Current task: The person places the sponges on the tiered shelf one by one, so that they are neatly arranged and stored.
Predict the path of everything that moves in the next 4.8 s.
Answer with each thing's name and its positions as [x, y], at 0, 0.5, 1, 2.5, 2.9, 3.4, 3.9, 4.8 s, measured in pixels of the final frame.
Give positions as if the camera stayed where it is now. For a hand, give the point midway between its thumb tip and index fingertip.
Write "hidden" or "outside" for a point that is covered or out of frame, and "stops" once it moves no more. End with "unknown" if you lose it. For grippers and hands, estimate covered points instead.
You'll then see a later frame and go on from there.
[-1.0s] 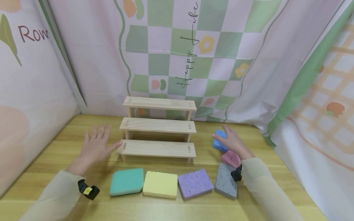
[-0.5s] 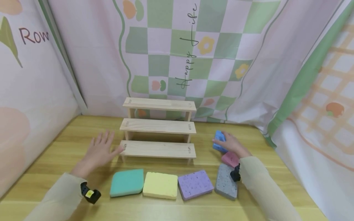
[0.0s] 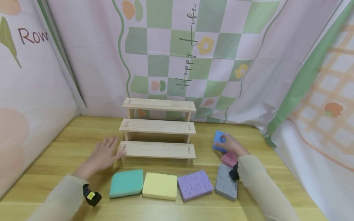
blue sponge: [221, 142] [221, 142] [216, 143] [220, 129] [222, 121] [218, 111] [206, 101] [179, 90]
right hand: [225, 140] [224, 143] [221, 147] [231, 131] [234, 124] [231, 114] [218, 104] [190, 93]

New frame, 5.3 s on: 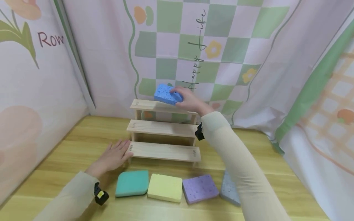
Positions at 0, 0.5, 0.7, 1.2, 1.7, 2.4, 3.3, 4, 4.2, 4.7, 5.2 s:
blue sponge: [168, 95] [159, 100] [157, 103] [155, 105] [154, 103] stops
right hand: [180, 98] [171, 104] [169, 107] [167, 107] [168, 107] [167, 106] [170, 108] [177, 116] [180, 119] [191, 125] [207, 129]

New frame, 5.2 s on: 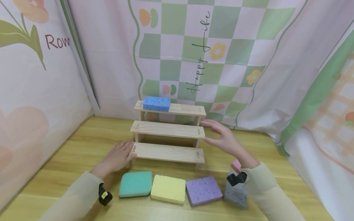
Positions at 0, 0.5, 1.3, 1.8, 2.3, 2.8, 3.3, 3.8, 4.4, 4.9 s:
pink sponge: [237, 166] [237, 166] [237, 166] [237, 166] [237, 166] [244, 164] [242, 163] [241, 162] [241, 161] [241, 155]
right hand: [210, 130] [227, 136] [245, 147] [250, 154] [254, 158] [253, 162] [252, 163] [251, 165] [252, 165] [254, 158]

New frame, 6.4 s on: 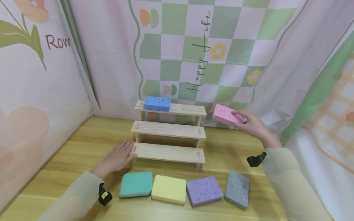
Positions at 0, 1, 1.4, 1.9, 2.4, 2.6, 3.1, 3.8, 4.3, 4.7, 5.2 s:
pink sponge: [228, 116] [210, 108] [202, 106] [192, 105] [188, 106] stops
right hand: [239, 118] [222, 110] [213, 108] [203, 107] [199, 108] [198, 109] [198, 108] [198, 108] [198, 107] [200, 109] [209, 117]

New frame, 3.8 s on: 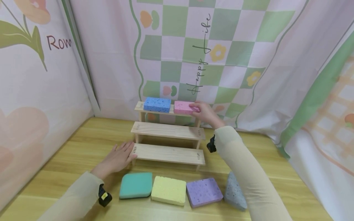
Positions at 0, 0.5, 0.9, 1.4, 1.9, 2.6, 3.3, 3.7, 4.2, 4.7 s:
right hand: [198, 109] [198, 108] [200, 110] [209, 118] [215, 127] [218, 145] [216, 170] [214, 182] [215, 189] [215, 192]

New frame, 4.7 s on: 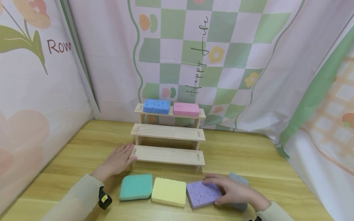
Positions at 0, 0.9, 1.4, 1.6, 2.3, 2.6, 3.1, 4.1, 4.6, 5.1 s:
purple sponge: [204, 193] [206, 192] [206, 182] [205, 178] [197, 158] [192, 150] [183, 144] [167, 133] [160, 130] [156, 129]
right hand: [215, 193] [217, 190] [218, 181] [217, 177] [209, 157] [204, 150] [195, 142] [179, 132] [172, 130] [167, 129]

